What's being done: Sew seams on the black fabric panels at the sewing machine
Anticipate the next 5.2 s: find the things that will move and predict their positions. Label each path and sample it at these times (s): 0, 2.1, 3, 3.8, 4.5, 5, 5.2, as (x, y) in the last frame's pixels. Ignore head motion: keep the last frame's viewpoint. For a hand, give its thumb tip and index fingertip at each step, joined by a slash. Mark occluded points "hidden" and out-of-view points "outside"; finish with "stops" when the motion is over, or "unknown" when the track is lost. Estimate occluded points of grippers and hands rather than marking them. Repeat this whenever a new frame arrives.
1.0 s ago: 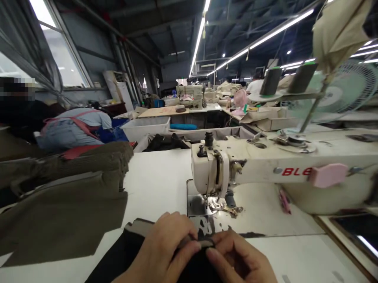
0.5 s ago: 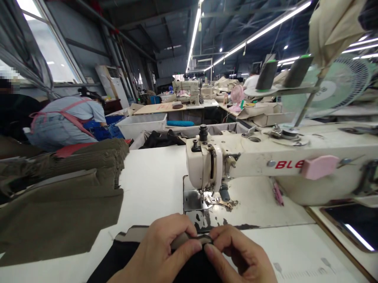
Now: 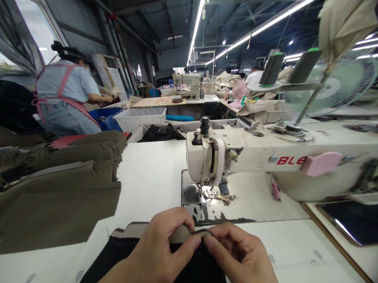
black fabric panel with beige edge: (124, 252) (169, 222) (157, 220) (161, 215) (154, 213) (154, 198) (156, 194)
left hand: (197, 235)/(194, 238) (197, 191)/(198, 186) (203, 220)/(208, 223) (208, 234)/(216, 228) (200, 215)/(205, 207) (195, 192)/(199, 189) (196, 183)/(196, 178)
right hand: (203, 238)/(205, 242) (210, 204)/(199, 205) (207, 217)/(204, 218) (211, 231)/(206, 230) (212, 231)/(203, 233) (213, 217)/(201, 211) (212, 218)/(201, 205)

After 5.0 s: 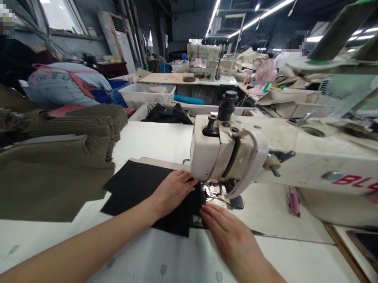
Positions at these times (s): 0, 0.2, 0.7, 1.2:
black fabric panel with beige edge: (148, 189) (150, 184) (193, 237) (187, 251)
left hand: (195, 187)/(200, 185) (198, 177)/(199, 172) (180, 219)/(189, 200) (202, 214)/(211, 205)
right hand: (213, 223)/(200, 212) (211, 222)/(200, 205) (225, 259)/(212, 226) (205, 226)/(207, 223)

